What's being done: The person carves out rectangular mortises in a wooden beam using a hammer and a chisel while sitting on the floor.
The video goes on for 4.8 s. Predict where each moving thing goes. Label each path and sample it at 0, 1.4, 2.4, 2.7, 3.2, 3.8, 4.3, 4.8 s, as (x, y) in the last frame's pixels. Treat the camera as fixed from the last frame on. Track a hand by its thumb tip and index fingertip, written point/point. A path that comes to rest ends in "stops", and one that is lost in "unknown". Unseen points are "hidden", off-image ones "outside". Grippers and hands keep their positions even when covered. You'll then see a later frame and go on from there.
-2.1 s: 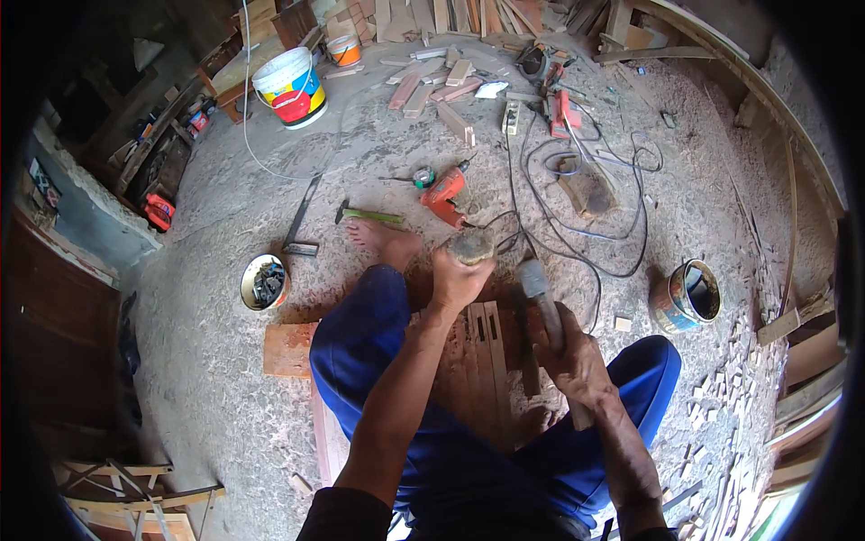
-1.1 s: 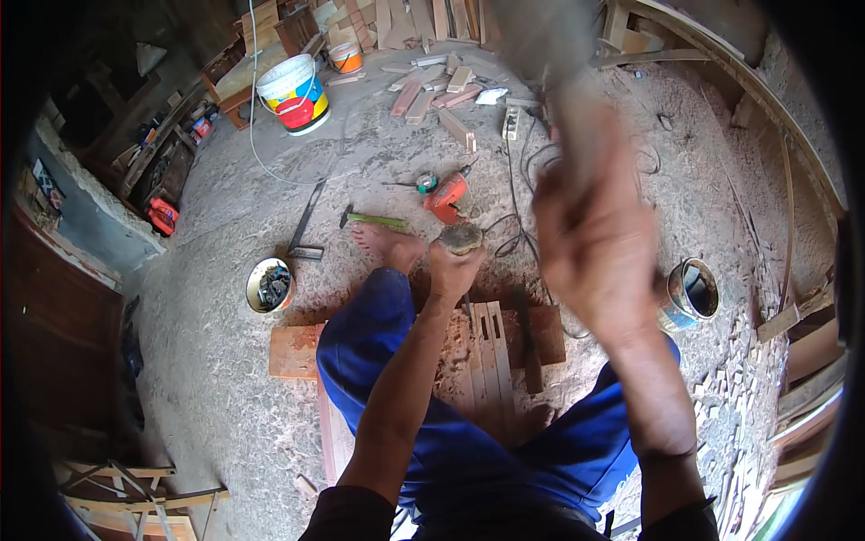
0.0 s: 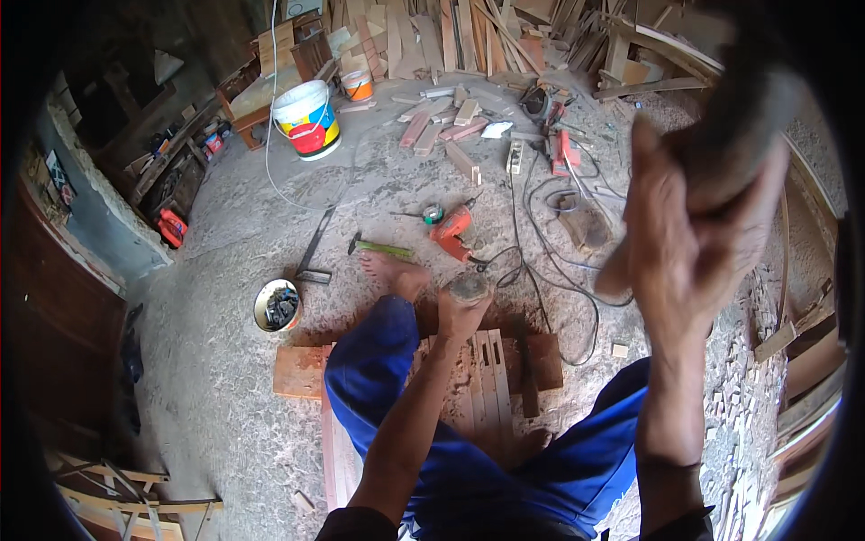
hatchet-style hammer with wooden handle: (730, 135) (521, 271) (521, 378) (561, 299) (555, 354) (584, 322) (591, 351) (564, 368)
narrow chisel with mushroomed wooden handle: (469, 300) (464, 281) (407, 241) (451, 289) (456, 318) (581, 351) stops
wide chisel with wooden handle: (527, 379) (527, 379) (527, 379) (527, 379) (527, 379) (527, 379) (526, 325) (476, 289)
left hand: (488, 288)/(480, 281) (477, 253)/(474, 249) (413, 230)/(404, 231) (469, 299)/(457, 274) (481, 309)/(469, 304) (516, 377)/(536, 368) (537, 327)/(541, 315) (497, 291)/(483, 267)
right hand: (629, 139)/(695, 86) (549, 305)/(533, 278) (532, 385)/(517, 373) (554, 316)/(557, 311) (540, 372)/(551, 352) (577, 333)/(585, 330) (586, 363)/(595, 358) (547, 376)/(549, 370)

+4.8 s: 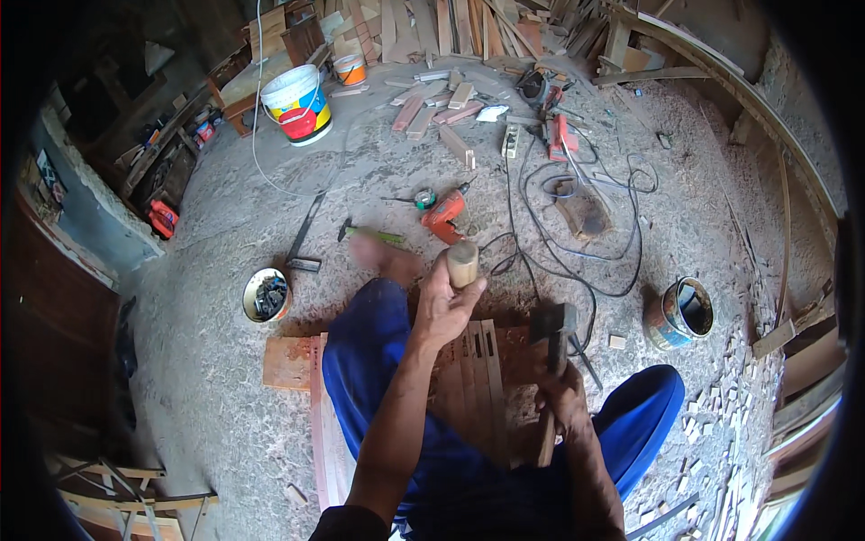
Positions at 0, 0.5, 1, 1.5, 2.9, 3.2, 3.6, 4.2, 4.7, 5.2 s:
hatchet-style hammer with wooden handle: (557, 362) (544, 379) (544, 379) (542, 379) (537, 263) (508, 300) (537, 300) (538, 334) (539, 354) (548, 353)
wide chisel with wooden handle: (462, 281) (485, 274) (487, 279) (481, 283) (473, 298) (468, 311) (497, 291) (484, 290) (428, 286) (471, 299)
left hand: (485, 282)/(471, 257) (502, 276)/(485, 245) (515, 272)/(499, 263) (507, 276)/(494, 274) (491, 293)/(488, 282) (501, 287)/(494, 279) (523, 291)/(520, 269) (509, 292)/(503, 278) (457, 276)/(448, 281) (495, 286)/(479, 280)
right hand: (539, 371)/(541, 364) (522, 395)/(530, 385) (522, 393)/(531, 388) (521, 395)/(533, 394) (537, 318)/(543, 272) (533, 337)/(527, 292) (534, 322)/(537, 290) (493, 332)/(493, 317) (525, 357)/(527, 345) (545, 351)/(543, 345)

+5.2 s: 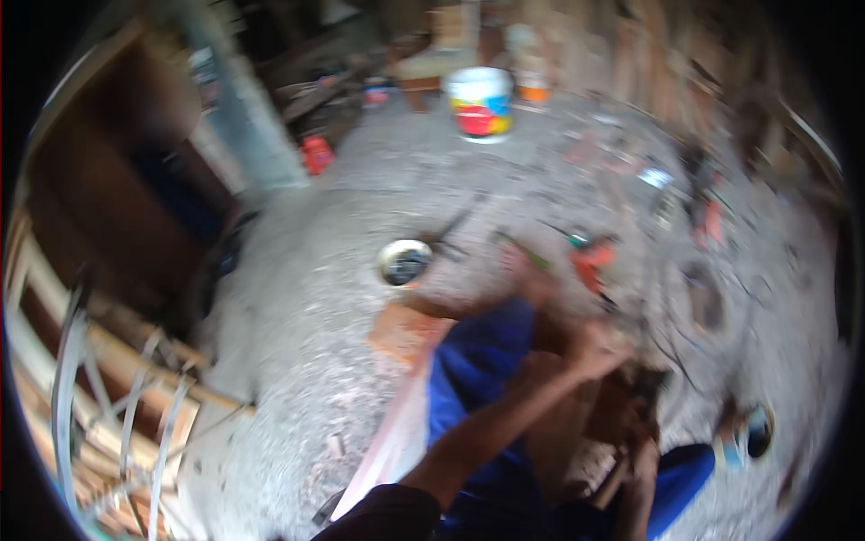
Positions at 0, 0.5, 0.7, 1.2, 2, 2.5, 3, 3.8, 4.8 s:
hatchet-style hammer with wooden handle: (638, 422) (629, 409) (625, 411) hidden hidden (588, 463) (781, 396) (670, 431) (663, 348)
wide chisel with wooden handle: (607, 345) (611, 338) (611, 334) (612, 339) (613, 338) (601, 337) (585, 341) (612, 347) (595, 355)
right hand: (637, 419)/(637, 412) (578, 374)/(576, 363) (549, 360)/(547, 349) (512, 344)/(510, 333) (515, 348)/(513, 335) (578, 464)/(578, 454) (762, 424)/(769, 366) (646, 440)/(662, 421) (655, 405)/(669, 359)

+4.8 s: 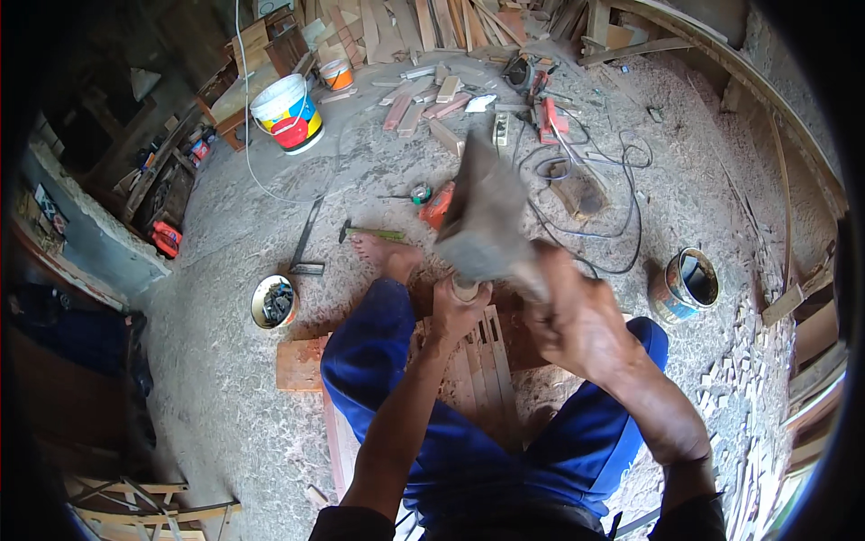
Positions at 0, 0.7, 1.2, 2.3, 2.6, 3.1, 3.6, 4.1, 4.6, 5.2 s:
hatchet-style hammer with wooden handle: (516, 264) (539, 319) (572, 332) (576, 336) (574, 335) (489, 291) (476, 288) (478, 287) (495, 294) (549, 323)
wide chisel with wooden handle: (466, 299) (454, 273) (428, 285) (434, 302) (433, 301) (442, 307) (448, 316) (452, 314) (462, 325) (433, 288)
left hand: (491, 288)/(483, 270) (474, 251)/(469, 256) (449, 260)/(422, 255) (449, 284)/(439, 284) (449, 281)/(438, 280) (457, 282)/(449, 275) (458, 278)/(455, 268) (480, 272)/(471, 265) (482, 295)/(479, 283) (456, 273)/(445, 271)
right hand: (542, 321)/(529, 271) (535, 346)/(537, 314) (555, 343)/(561, 326) (560, 344)/(565, 328) (559, 345)/(563, 329) (529, 326)/(508, 282) (522, 314)/(488, 268) (528, 305)/(501, 268) (532, 326)/(517, 288) (538, 346)/(543, 317)

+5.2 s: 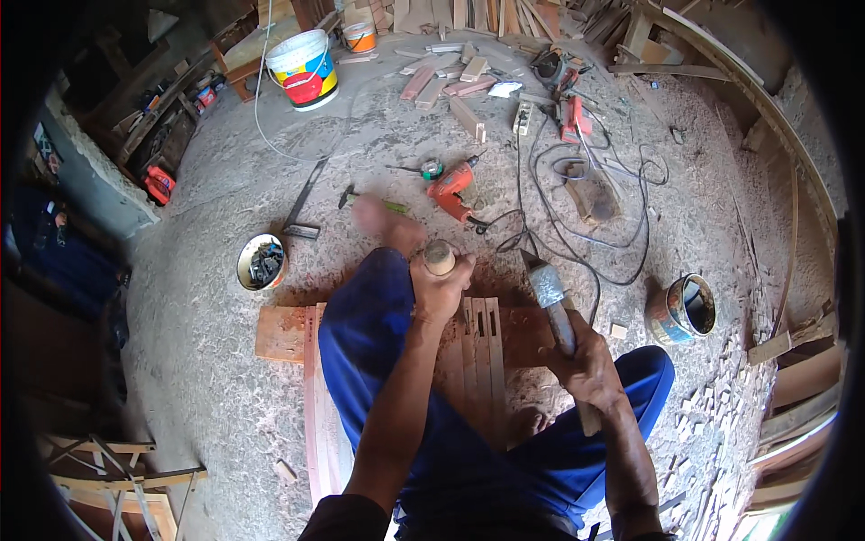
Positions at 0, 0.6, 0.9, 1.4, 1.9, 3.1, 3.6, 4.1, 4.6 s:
hatchet-style hammer with wooden handle: (561, 329) (516, 298) (489, 287) (589, 225) (507, 295) (544, 348) (502, 297) (492, 296) (504, 309)
wide chisel with wooden handle: (442, 272) (445, 279) (450, 303) (474, 285) (464, 310) (443, 291) hidden hidden hidden
left hand: (468, 260)/(457, 255) (475, 270)/(468, 264) (472, 277)/(469, 261) (501, 273)/(494, 268) (498, 295)/(494, 279) (463, 277)/(453, 273) (462, 283)/(455, 274) (485, 301)/(478, 281) (490, 308)/(480, 284)
right hand: (546, 351)/(555, 322) (541, 343)/(531, 289) (536, 330)/(521, 281) (553, 300)/(556, 256) (538, 337)/(534, 293) (527, 373)/(534, 336) (544, 351)/(527, 283) (540, 340)/(525, 279) (542, 340)/(529, 300)

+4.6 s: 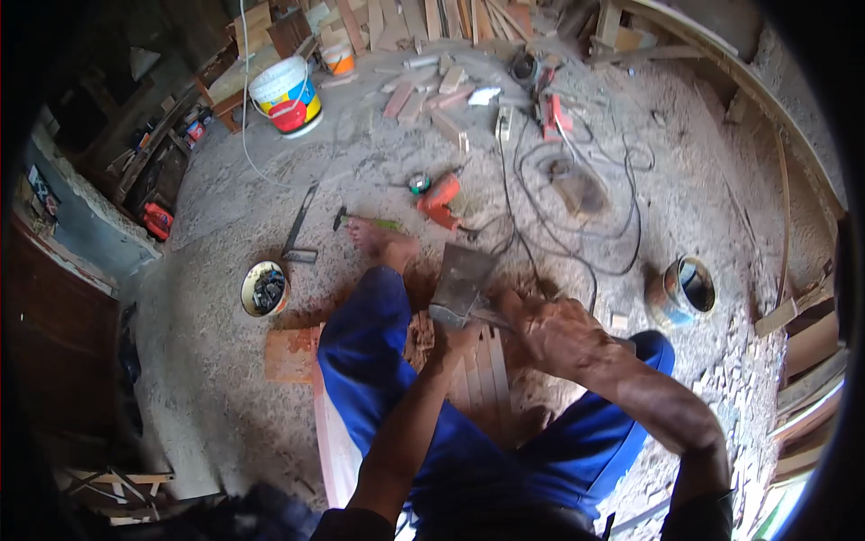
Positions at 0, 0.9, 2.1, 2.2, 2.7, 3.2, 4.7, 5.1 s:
hatchet-style hammer with wooden handle: (489, 311) (547, 328) (480, 258) (480, 283) (513, 301) (631, 315) (644, 315) (590, 321)
narrow chisel with mushroomed wooden handle: (574, 320) (574, 320) (574, 320) (574, 320) (574, 320) (574, 320) (540, 257) (433, 284)
wide chisel with wooden handle: hidden (434, 311) (460, 288) (454, 305) (468, 348) (511, 293) (527, 356) (527, 356)
left hand: (481, 311)/(469, 289) (458, 296)/(446, 298) (483, 275)/(475, 260) (482, 280)/(475, 263) (488, 326)/(481, 329) (547, 341)/(549, 341) (549, 300)/(534, 273) (456, 273)/(442, 258)
right hand: (530, 336)/(512, 300) (527, 352)/(531, 316) (527, 305)/(513, 262) (523, 305)/(510, 271) (533, 328)/(527, 294) (616, 310)/(618, 301) (631, 321)/(634, 304) (579, 326)/(584, 307)

